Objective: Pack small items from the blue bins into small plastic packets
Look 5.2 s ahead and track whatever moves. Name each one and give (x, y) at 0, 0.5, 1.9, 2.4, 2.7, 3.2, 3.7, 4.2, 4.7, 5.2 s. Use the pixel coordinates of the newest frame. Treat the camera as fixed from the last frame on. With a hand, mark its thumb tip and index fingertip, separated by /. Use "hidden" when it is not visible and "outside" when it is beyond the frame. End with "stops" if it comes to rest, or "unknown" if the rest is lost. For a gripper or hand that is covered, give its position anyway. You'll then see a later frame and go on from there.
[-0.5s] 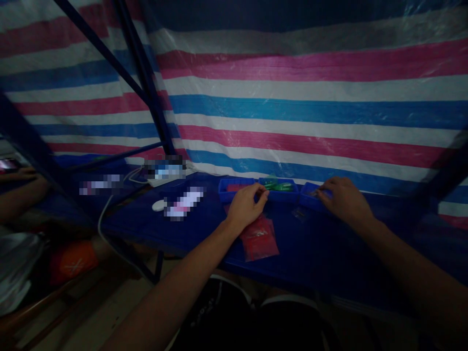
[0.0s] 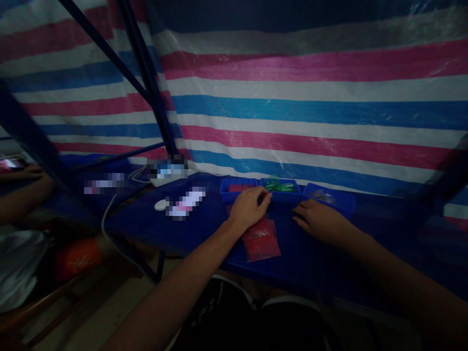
small clear plastic packet: (297, 214) (286, 205) (285, 210) (284, 206) (281, 205) (283, 201) (282, 201) (281, 203) (282, 202) (279, 205)
left hand: (272, 196)/(270, 198) (283, 215)/(287, 197) (281, 217)/(283, 213) (279, 213)/(282, 209) (281, 212)/(284, 208) (280, 209)/(283, 206) (279, 209)/(282, 206) (279, 210)/(282, 207) (281, 208)/(283, 207) (277, 204)/(287, 204)
right hand: (296, 218)/(291, 215) (292, 211)/(283, 203) (285, 218)/(281, 204) (286, 210)/(284, 201) (286, 208)/(284, 201) (289, 205)/(287, 199) (288, 205)/(287, 199) (287, 206)/(286, 200) (289, 206)/(288, 197) (287, 212)/(284, 205)

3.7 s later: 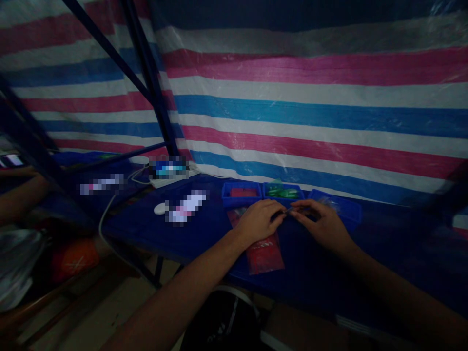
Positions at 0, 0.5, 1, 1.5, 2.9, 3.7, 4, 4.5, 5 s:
small clear plastic packet: (288, 211) (287, 211) (289, 211) (286, 213) (289, 211) (290, 208) (291, 210) (321, 198) hidden
right hand: (294, 214)/(292, 207) (293, 215)/(292, 208) (295, 215)/(294, 205) (293, 222)/(289, 214) (294, 216)/(294, 208) (297, 214)/(294, 208) (296, 212)/(296, 200) (324, 199)/(322, 197) (307, 210)/(304, 206)

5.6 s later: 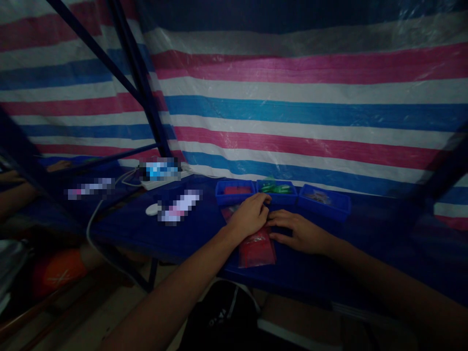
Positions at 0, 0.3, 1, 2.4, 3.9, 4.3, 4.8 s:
red translucent zip packet: (257, 247) (257, 247) (253, 245) (282, 207) (281, 206) stops
left hand: (265, 207)/(273, 202) (266, 207)/(273, 203) (266, 202)/(272, 201) (280, 209)/(278, 210) (279, 211)/(278, 214) (287, 219)/(286, 208) (277, 206)/(276, 211)
right hand: (273, 238)/(261, 228) (276, 230)/(267, 230) (268, 271)/(258, 258) (292, 200)/(290, 204) (287, 205)/(288, 202) (289, 202)/(291, 201) (292, 198)/(289, 201)

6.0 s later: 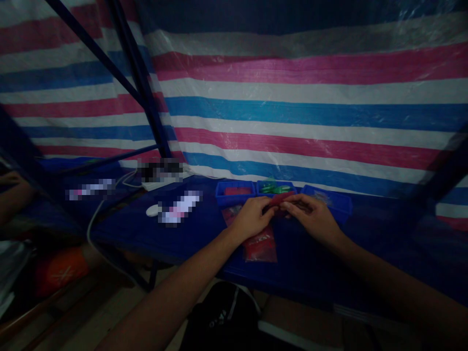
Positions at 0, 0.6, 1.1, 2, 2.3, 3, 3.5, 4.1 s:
red translucent zip packet: (280, 204) (281, 207) (283, 200) (275, 194) (245, 182) hidden hidden hidden
left hand: (279, 210)/(278, 211) (283, 215)/(280, 215) (279, 205)/(275, 196) (267, 197)/(269, 191) (240, 185)/(243, 179) (249, 188)/(244, 189) (254, 192)/(250, 193) (252, 188)/(252, 190)
right hand: (287, 206)/(285, 203) (291, 203)/(292, 200) (296, 198)/(298, 196) (295, 198)/(291, 190) (292, 201)/(289, 194) (274, 260)/(260, 230) (272, 241)/(262, 235) (272, 230)/(260, 218)

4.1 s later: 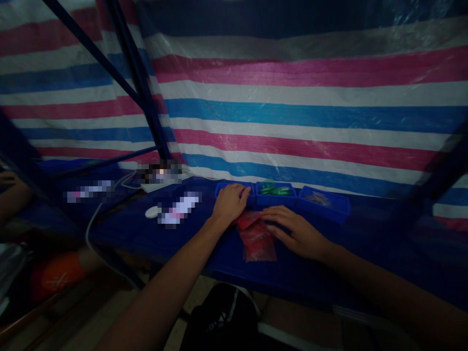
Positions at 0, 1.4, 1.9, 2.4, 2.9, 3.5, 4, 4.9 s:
red translucent zip packet: (253, 226) (283, 205) stops
left hand: (251, 189)/(251, 191) (280, 210)/(279, 209) (283, 214)/(282, 208) (274, 209)/(278, 212) (283, 217)/(285, 219) (281, 215)/(276, 220) (282, 212)/(277, 217) (277, 201)/(273, 183)
right hand: (271, 232)/(259, 220) (289, 205)/(290, 202) (289, 202)/(283, 206) (291, 200)/(290, 196) (286, 207)/(284, 207) (287, 207)/(286, 204) (289, 204)/(287, 201) (292, 200)/(288, 199)

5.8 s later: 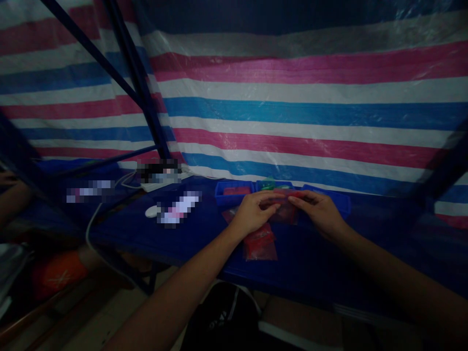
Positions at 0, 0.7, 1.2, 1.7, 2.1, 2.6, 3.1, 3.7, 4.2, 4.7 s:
red translucent zip packet: (285, 206) (284, 201) (287, 199) (283, 205) (283, 199) (286, 199) (285, 198) (238, 187) hidden hidden
left hand: (281, 207)/(286, 197) (277, 206)/(279, 202) (280, 212)/(284, 209) (281, 213)/(285, 207) (279, 204)/(278, 198) (279, 205)/(277, 198) (276, 205)/(275, 198) (233, 186)/(233, 183) (252, 191)/(250, 188) (258, 196)/(250, 192)
right hand: (291, 200)/(290, 197) (288, 206)/(280, 194) (285, 213)/(277, 196) (292, 200)/(290, 196) (294, 197)/(294, 193) (295, 195)/(301, 185) (297, 193)/(301, 187) (294, 196)/(294, 191) (273, 236)/(262, 218) (272, 234)/(262, 228)

